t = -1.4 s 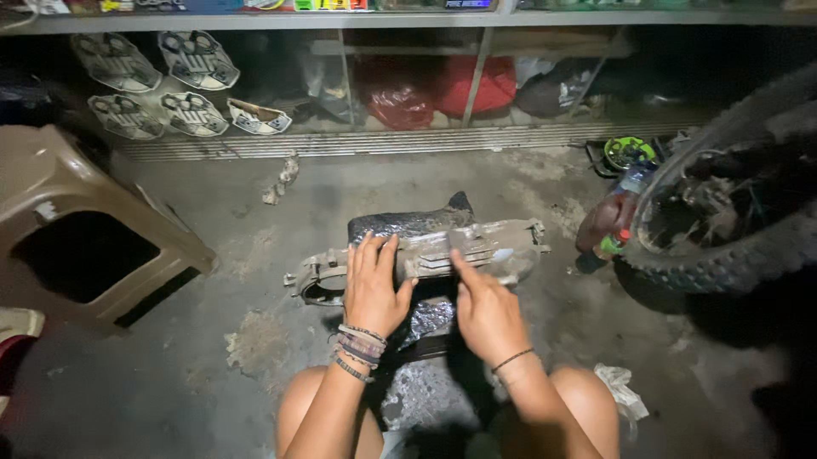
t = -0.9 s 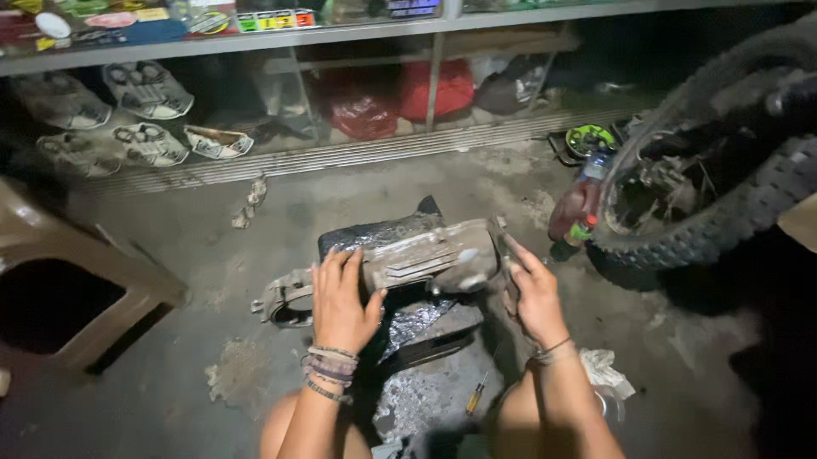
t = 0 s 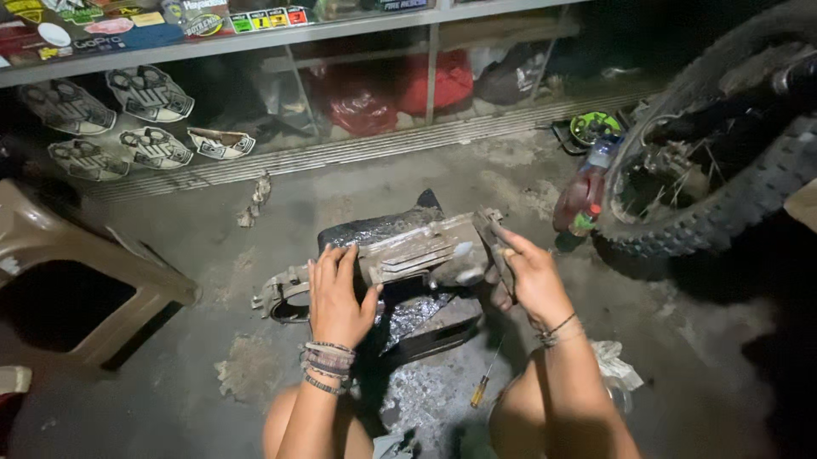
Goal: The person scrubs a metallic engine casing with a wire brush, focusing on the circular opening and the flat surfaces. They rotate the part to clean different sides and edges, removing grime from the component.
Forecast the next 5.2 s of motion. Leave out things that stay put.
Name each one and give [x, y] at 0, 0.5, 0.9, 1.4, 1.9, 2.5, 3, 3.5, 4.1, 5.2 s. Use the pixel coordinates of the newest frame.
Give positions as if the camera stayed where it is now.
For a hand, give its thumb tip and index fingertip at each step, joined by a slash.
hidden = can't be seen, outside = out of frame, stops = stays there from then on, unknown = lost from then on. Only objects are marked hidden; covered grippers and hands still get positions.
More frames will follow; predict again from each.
wire brush: [494, 251] [506, 260] [491, 269] [496, 250] [479, 250] [475, 251] [472, 258] [465, 271] [480, 253] [477, 257]
right hand: [503, 261]/[491, 236] [508, 258]/[497, 234] [495, 264]/[487, 239] [482, 264]/[476, 236] [489, 272]/[474, 243] [481, 275]/[468, 246] [484, 288]/[469, 260] [471, 298]/[454, 274] [489, 281]/[475, 258] [490, 285]/[474, 259]

